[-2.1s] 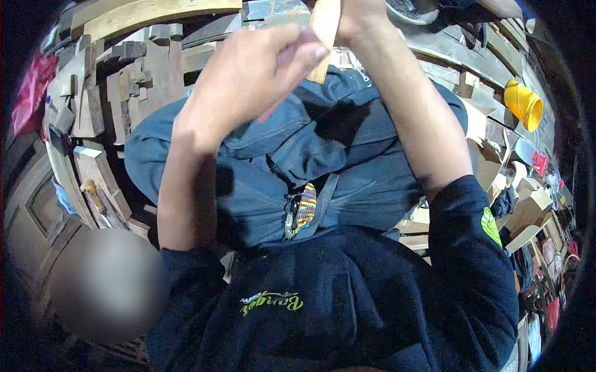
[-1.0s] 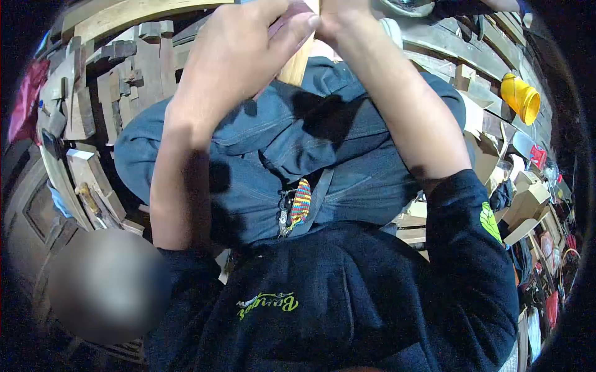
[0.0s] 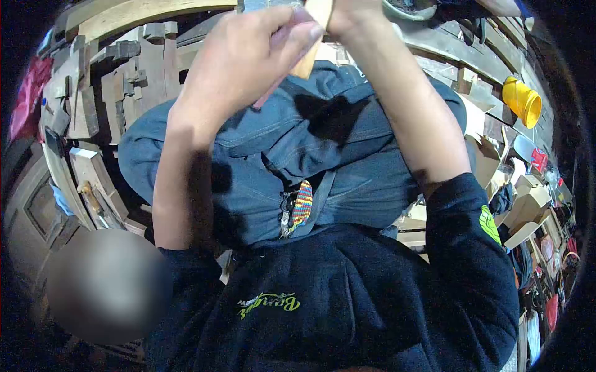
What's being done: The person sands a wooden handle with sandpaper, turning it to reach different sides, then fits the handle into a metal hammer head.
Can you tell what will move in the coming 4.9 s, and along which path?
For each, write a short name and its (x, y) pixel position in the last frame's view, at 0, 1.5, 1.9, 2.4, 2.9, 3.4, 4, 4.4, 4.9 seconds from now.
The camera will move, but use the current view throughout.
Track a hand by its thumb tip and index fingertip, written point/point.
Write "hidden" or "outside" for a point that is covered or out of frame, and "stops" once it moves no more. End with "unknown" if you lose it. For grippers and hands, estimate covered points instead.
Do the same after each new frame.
folded purple sandpaper: (282, 43) (280, 55) (282, 60) (283, 49) (282, 49) (282, 56) (283, 55) (278, 40) (274, 38)
pale wooden handle: (319, 17) (325, 21) (334, 11) (327, 14) (326, 16) (336, 8) (333, 10) stops
left hand: (317, 28)/(300, 28) (313, 22)/(300, 24) (310, 23)/(297, 25) (299, 12)/(280, 16) (301, 12)/(278, 13) (313, 23)/(299, 19) (314, 22)/(297, 20) (312, 16)/(292, 13) (296, 7)/(290, 12)

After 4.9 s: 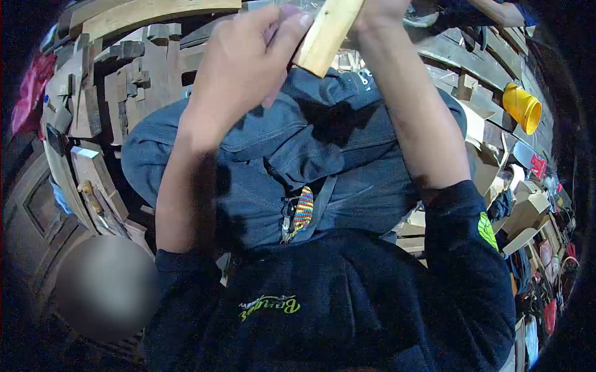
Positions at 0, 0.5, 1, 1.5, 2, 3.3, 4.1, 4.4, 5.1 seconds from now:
folded purple sandpaper: (280, 45) (286, 52) (286, 55) (281, 42) (295, 41) (290, 48) (291, 50) (289, 46) (283, 43)
pale wooden handle: (335, 19) (339, 18) (333, 18) (335, 7) (338, 9) (327, 15) (317, 19) (314, 20) (311, 24)
left hand: (303, 14)/(297, 19) (296, 5)/(293, 15) (307, 15)/(291, 20) outside/(283, 11) outside/(295, 18) (313, 19)/(296, 24) (320, 17)/(304, 17) (322, 11)/(301, 12) (300, 1)/(279, 9)

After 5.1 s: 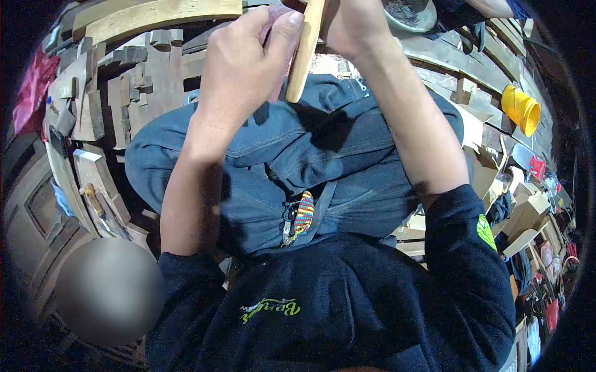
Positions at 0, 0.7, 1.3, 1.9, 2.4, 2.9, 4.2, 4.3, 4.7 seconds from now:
folded purple sandpaper: (283, 51) (280, 41) (278, 45) (288, 58) (299, 64) (296, 61) (296, 63) (293, 61) (301, 83)
pale wooden handle: (310, 33) (297, 50) (299, 52) (311, 45) (317, 33) (319, 49) hidden hidden (323, 38)
left hand: (299, 11)/(279, 18) (294, 12)/(267, 19) (294, 8)/(270, 18) (304, 24)/(289, 32) (328, 39)/(312, 42) (326, 30)/(314, 34) (325, 38)/(310, 41) (323, 39)/(307, 43) (336, 55)/(317, 61)

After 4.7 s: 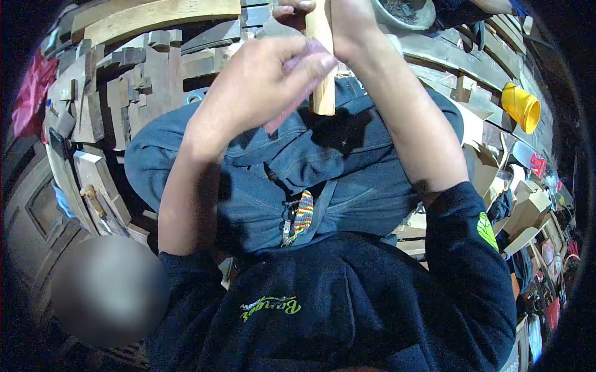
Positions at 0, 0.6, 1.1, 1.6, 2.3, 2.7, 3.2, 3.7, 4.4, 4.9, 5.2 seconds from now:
folded purple sandpaper: (298, 82) (300, 89) (290, 71) (293, 78) (288, 78) (295, 97) (289, 78) (291, 75) (288, 76) (290, 66) (289, 67)
left hand: (333, 54)/(314, 60) (332, 72)/(319, 68) (317, 40)/(303, 43) (327, 70)/(309, 74) (315, 44)/(305, 46) (326, 77)/(313, 78) (317, 54)/(305, 57) (326, 65)/(311, 63) (318, 53)/(306, 57) (319, 35)/(308, 44) (316, 35)/(303, 48)

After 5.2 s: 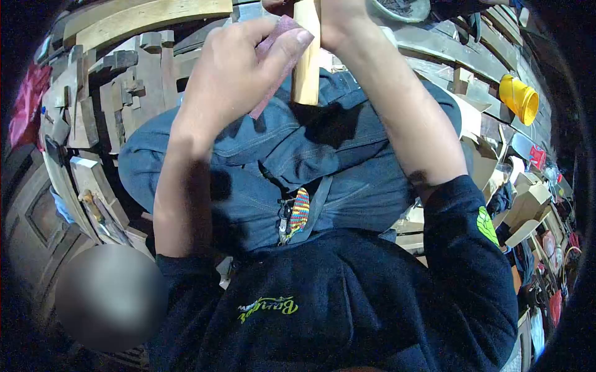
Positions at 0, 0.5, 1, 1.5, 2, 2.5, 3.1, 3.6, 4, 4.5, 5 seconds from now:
folded purple sandpaper: (277, 63) (286, 87) (282, 77) (281, 66) (286, 88) (283, 74) (281, 69) (284, 76) (282, 69) (285, 87) (286, 88)
left hand: (303, 29)/(292, 43) (319, 64)/(303, 60) (312, 49)/(300, 55) (309, 32)/(299, 38) (314, 61)/(302, 61) (313, 58)/(299, 63) (313, 46)/(299, 50) (314, 54)/(303, 62) (312, 45)/(294, 53) (315, 65)/(304, 63) (324, 59)/(309, 67)

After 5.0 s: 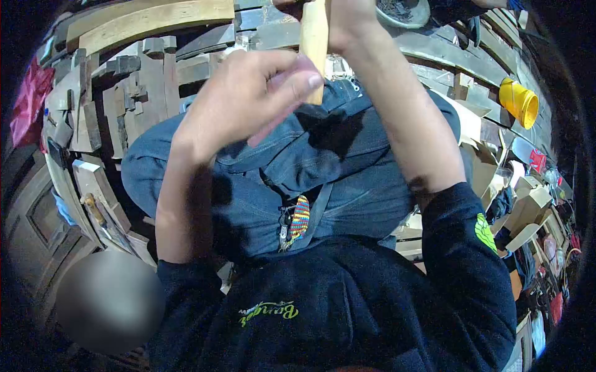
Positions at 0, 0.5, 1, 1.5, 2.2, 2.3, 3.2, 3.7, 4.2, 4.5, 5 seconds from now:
folded purple sandpaper: (286, 99) (284, 81) (289, 101) (280, 81) (280, 83) (280, 76) (277, 77) (276, 62) (275, 69) (275, 69) (275, 76)
left hand: (323, 70)/(309, 77) (308, 60)/(292, 61) (321, 77)/(304, 85) (304, 54)/(288, 70) (305, 49)/(284, 69) (305, 49)/(281, 63) (299, 44)/(278, 61) (295, 27)/(277, 46) (297, 35)/(279, 48) (296, 36)/(278, 51) (298, 47)/(282, 57)

